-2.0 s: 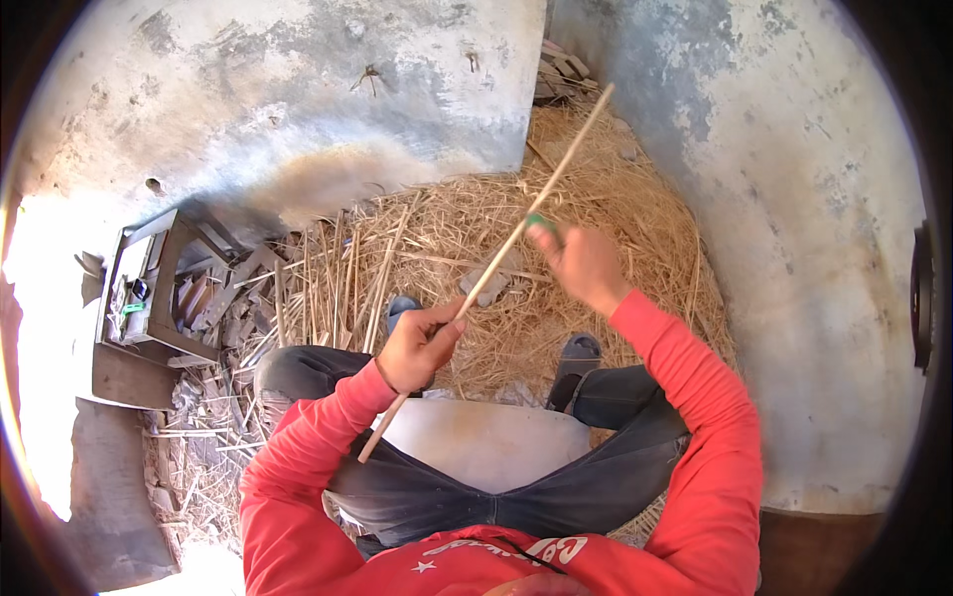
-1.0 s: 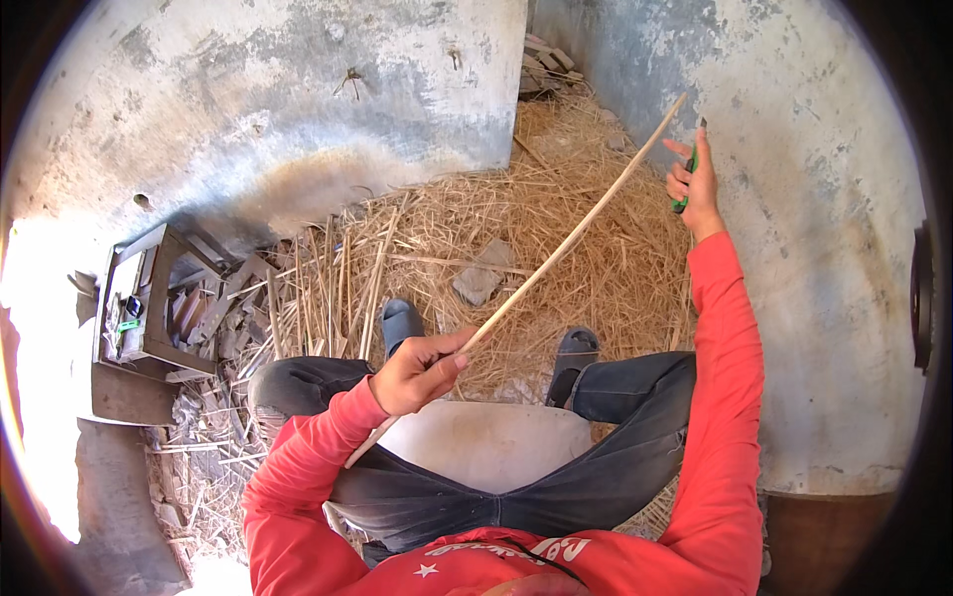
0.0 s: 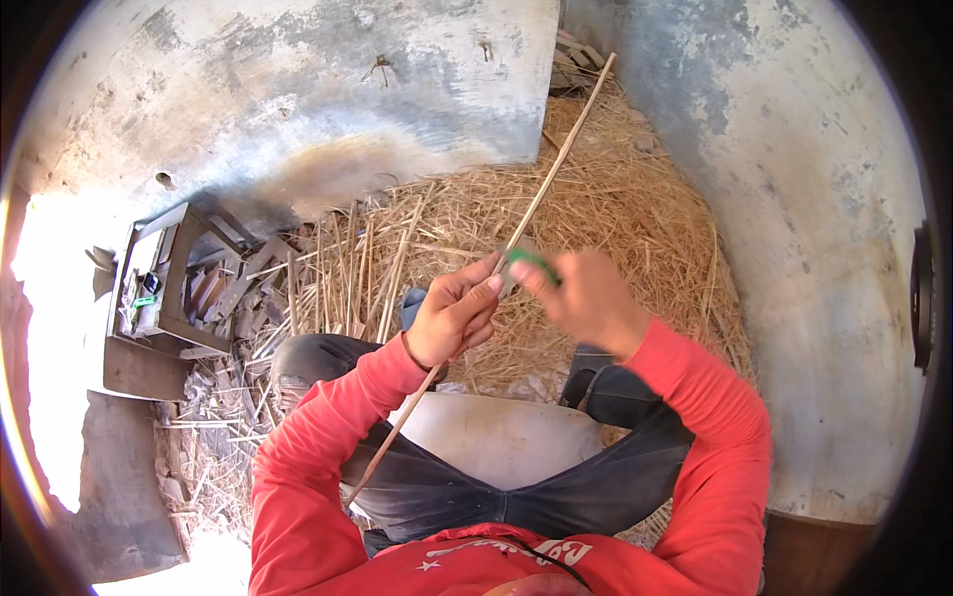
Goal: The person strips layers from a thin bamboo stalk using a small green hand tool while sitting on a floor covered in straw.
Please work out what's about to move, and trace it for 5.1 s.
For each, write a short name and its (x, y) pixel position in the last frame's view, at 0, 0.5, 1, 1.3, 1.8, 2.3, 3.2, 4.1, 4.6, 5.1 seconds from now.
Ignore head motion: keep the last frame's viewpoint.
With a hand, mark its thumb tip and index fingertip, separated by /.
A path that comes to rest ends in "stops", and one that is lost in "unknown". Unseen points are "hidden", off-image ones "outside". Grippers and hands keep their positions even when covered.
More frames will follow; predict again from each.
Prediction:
thin bamboo stalk: (493, 276) (486, 297) (502, 297) (490, 288) (484, 302) (498, 313) (578, 229) (529, 213) (547, 221) (566, 221)
green utility knife: (536, 265) (569, 206) (539, 259) (520, 292) (573, 216) (668, 173) (651, 152) (530, 253) (552, 243) (584, 226)
left hand: (494, 280)/(515, 258) (487, 315)/(503, 284) (494, 325)/(501, 296) (490, 305)/(496, 276) (484, 324)/(493, 297) (488, 340)/(496, 315) (497, 338)/(514, 322) (477, 314)/(493, 297) (477, 334)/(492, 314) (495, 324)/(498, 301)
right hand: (518, 269)/(548, 286) (561, 214)/(595, 255) (685, 151)/(690, 199) (510, 291)/(542, 294) (550, 222)/(584, 254) (655, 163)/(665, 199) (630, 154)/(626, 168) (519, 262)/(553, 274) (544, 254)/(571, 275) (576, 230)/(581, 236)

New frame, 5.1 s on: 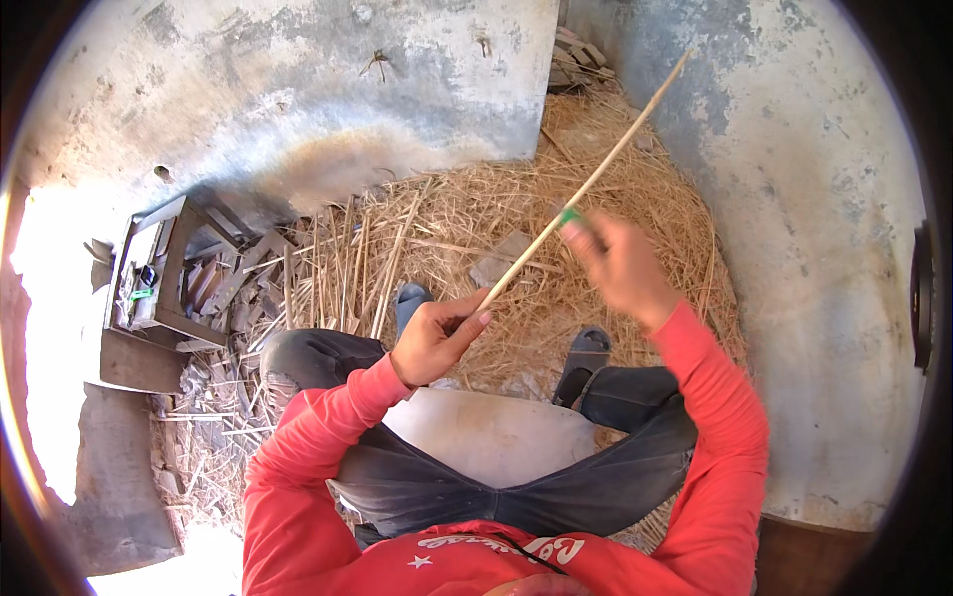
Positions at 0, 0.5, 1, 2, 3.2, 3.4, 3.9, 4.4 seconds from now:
thin bamboo stalk: (560, 218) (546, 219) (542, 220) (568, 217) (546, 203) (543, 204) (547, 208) (557, 202)
green utility knife: (578, 223) (529, 267) (514, 287) (567, 231) (500, 275) (533, 240) (545, 250) (558, 262)
left hand: (486, 320)/(490, 298) (475, 326)/(478, 298) (469, 329)/(469, 301) (473, 334)/(474, 304) (476, 317)/(481, 290) (479, 311)/(490, 290) (477, 311)/(484, 287) (474, 303)/(490, 295)
right hand: (569, 227)/(575, 233) (525, 276)/(541, 272) (507, 298)/(522, 282) (569, 229)/(566, 236) (496, 287)/(512, 297) (528, 246)/(534, 257) (486, 304)/(498, 306) (521, 245)/(528, 260)

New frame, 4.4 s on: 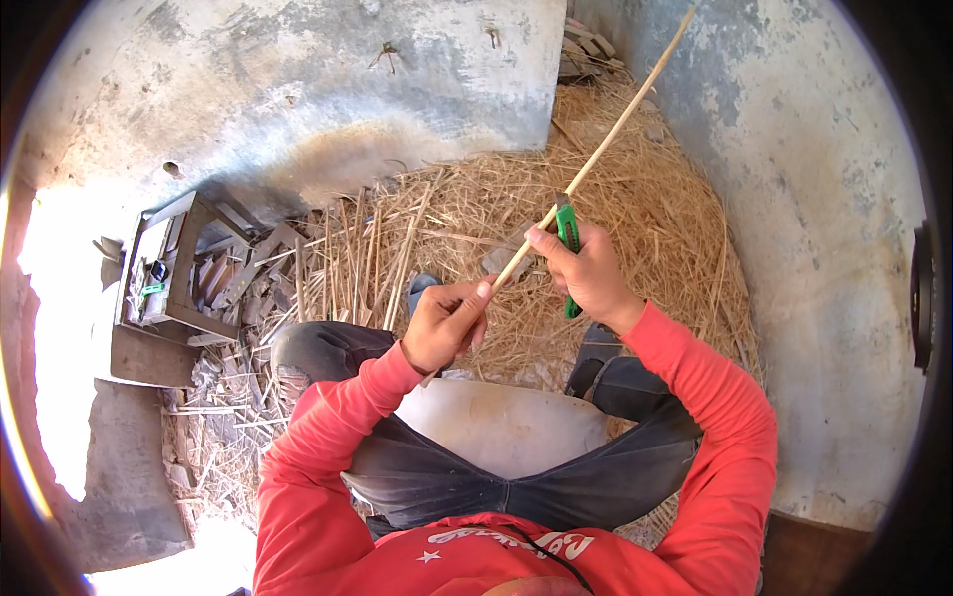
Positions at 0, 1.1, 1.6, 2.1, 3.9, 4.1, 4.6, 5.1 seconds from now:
thin bamboo stalk: (569, 191) (568, 162) (568, 160) (581, 166) (586, 159) (572, 155) (572, 158) (583, 151)
green utility knife: (570, 250) (554, 213) (583, 187) (573, 186) (514, 254) (568, 174) (526, 233) (553, 272)
left hand: (486, 293)/(503, 285) (478, 278)/(491, 285) (471, 278)/(492, 287) (486, 278)/(507, 280) (478, 274)/(503, 282) stops
right hand: (533, 234)/(540, 249) (554, 219)/(566, 237) (583, 189)/(587, 214) (564, 195)/(569, 212) (530, 237)/(540, 249) (553, 194)/(557, 220) (526, 227)/(535, 248) (528, 238)/(542, 286)

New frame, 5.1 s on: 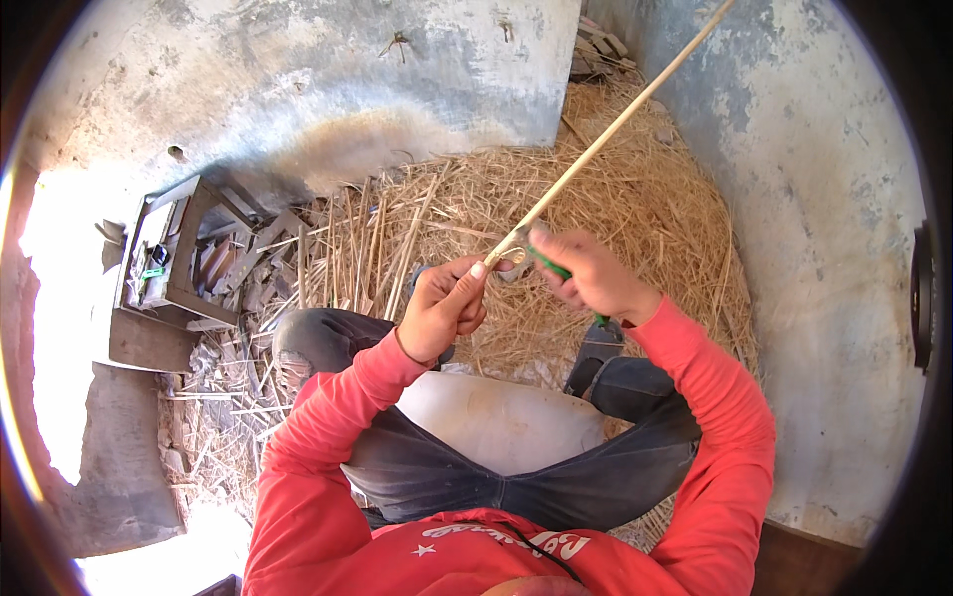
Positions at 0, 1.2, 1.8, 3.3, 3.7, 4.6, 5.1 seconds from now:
thin bamboo stalk: (594, 149) (571, 147) (577, 137) (579, 141) (577, 145) (582, 140) (594, 143)
green utility knife: (558, 270) (537, 193) (539, 195) (535, 206) (510, 232) (580, 154) (509, 237)
left hand: (478, 265)/(507, 270) (485, 264)/(502, 266) (477, 263)/(499, 267) (489, 264)/(495, 251) (490, 264)/(491, 246) (487, 265)/(484, 243) (477, 268)/(485, 235)
right hand: (535, 234)/(547, 284) (532, 207)/(542, 225) (549, 191)/(552, 219) (533, 207)/(535, 216) (521, 228)/(527, 238) (564, 176)/(574, 221) (524, 217)/(535, 237)

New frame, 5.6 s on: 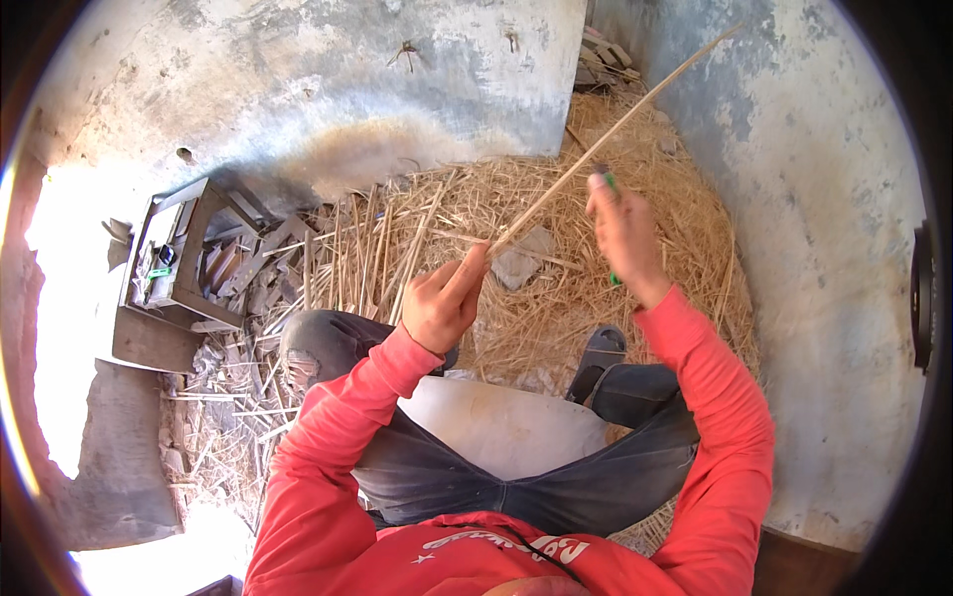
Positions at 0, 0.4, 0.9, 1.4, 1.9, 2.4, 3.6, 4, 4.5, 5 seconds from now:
thin bamboo stalk: (599, 145) (646, 159) (635, 153) (601, 156) (602, 146) (547, 158) (573, 206) (594, 358) (555, 372) (581, 386)
green utility knife: (610, 209) (632, 203) (630, 214) (609, 216) (600, 214) (518, 253) (534, 366) (531, 402) (525, 446) (599, 396)
left hand: (478, 273)/(484, 241) (501, 299)/(505, 281) (517, 305)/(531, 303) (498, 281)/(523, 283) (516, 288)/(520, 252) (491, 279)/(499, 253) (474, 397)/(475, 352) (466, 489)/(469, 449) (452, 509)/(457, 475) (444, 512)/(459, 486)
right hand: (586, 186)/(577, 209) (614, 176)/(590, 171) (618, 182)/(588, 172) (582, 193)/(562, 196) (567, 203)/(565, 218) (517, 254)/(548, 255) (527, 375)/(553, 349) (699, 268)/(694, 281) (514, 456)/(558, 446) (545, 429)/(573, 411)

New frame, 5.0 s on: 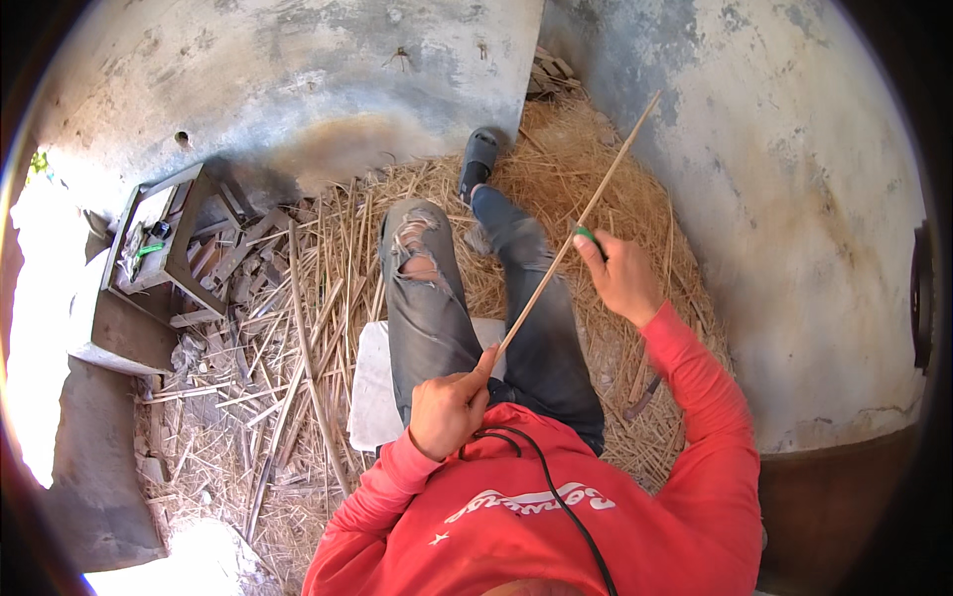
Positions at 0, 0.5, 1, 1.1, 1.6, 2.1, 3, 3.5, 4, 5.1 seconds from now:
thin bamboo stalk: (575, 231) (580, 260) (564, 232) (574, 236) (565, 235) (555, 230) (560, 243) (547, 235) (492, 253) (501, 265)
green utility knife: (588, 238) (608, 316) (614, 349) (590, 357) (568, 364) (614, 386) (622, 378) (621, 340) (476, 328) hidden
left hand: (479, 385)/(493, 344) (477, 383)/(497, 348) (488, 337)/(498, 310) (495, 330)/(506, 304) (498, 333)/(504, 308) (494, 331)/(497, 306) (496, 351)/(495, 326) (498, 352)/(492, 334) (456, 352)/(452, 336) (441, 387)/(436, 371)
right hand: (557, 261)/(570, 268) (632, 236)/(631, 248) (604, 349)/(609, 352) (580, 359)/(585, 361) (560, 367)/(568, 373) (607, 382)/(607, 387) (612, 379)/(607, 375) (611, 338)/(608, 340) (473, 329)/(489, 342) (533, 268)/(540, 288)

